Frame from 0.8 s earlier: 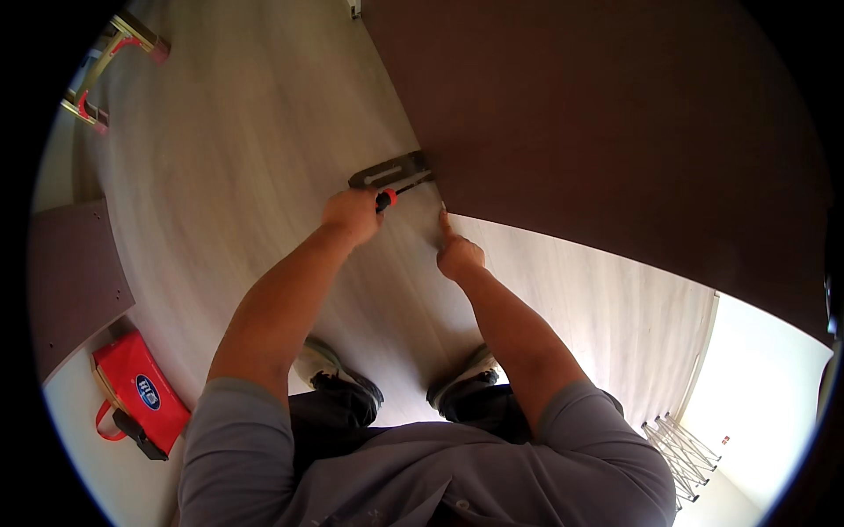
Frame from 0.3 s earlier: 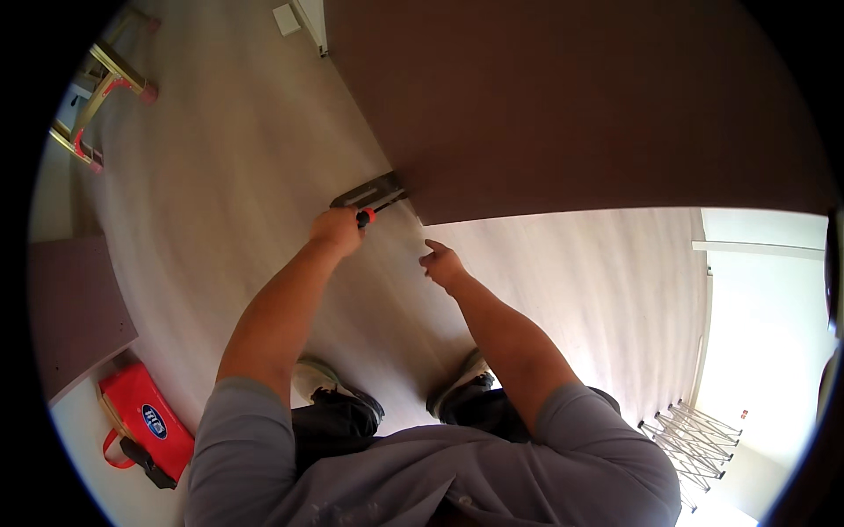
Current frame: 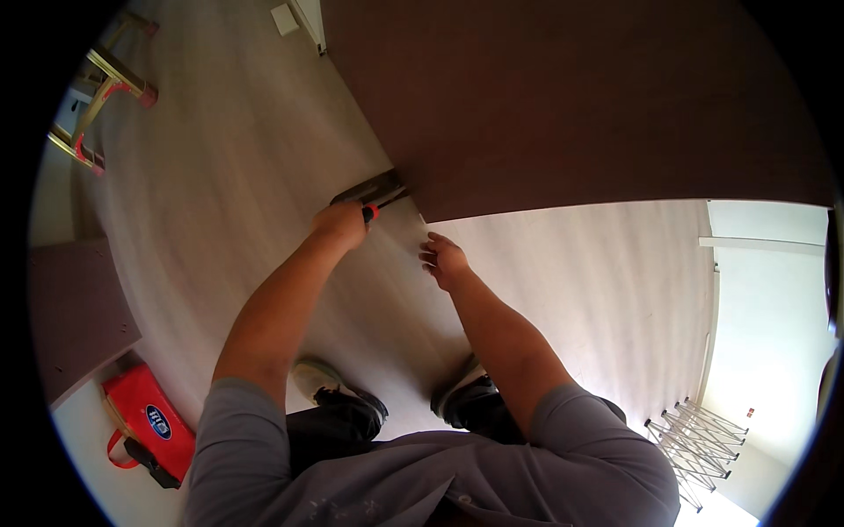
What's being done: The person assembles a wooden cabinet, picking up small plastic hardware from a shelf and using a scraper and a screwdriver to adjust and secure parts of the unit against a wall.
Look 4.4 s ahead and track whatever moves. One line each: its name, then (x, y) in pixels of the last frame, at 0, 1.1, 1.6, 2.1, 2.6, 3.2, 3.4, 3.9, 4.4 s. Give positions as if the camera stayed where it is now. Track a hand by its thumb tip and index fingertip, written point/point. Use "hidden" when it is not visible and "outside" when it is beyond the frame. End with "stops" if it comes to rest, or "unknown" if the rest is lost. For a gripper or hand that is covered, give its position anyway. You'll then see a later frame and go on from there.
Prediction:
small pry bar with red and black handle: (374, 211) (373, 214) (372, 214) (371, 214) (371, 213) (375, 232) (406, 289) (520, 382) (522, 363)
flat black scraper: (368, 190) (368, 190) (368, 190) (368, 190) (368, 190) (368, 190) (368, 190) (377, 188) (357, 218)
left hand: (366, 229)/(355, 216) (362, 231)/(352, 219) (363, 232)/(353, 220) (361, 232)/(352, 220) (361, 231)/(352, 218) (361, 254)/(350, 239) (388, 313)/(381, 293) (361, 207)/(349, 186) (347, 245)/(336, 238)
right hand: (430, 245)/(428, 235) (418, 259)/(429, 221) (425, 261)/(426, 220) (431, 265)/(428, 233) (435, 234)/(432, 223) (444, 289)/(438, 289) (407, 287)/(398, 293) (510, 383)/(514, 377) (516, 377)/(519, 375)

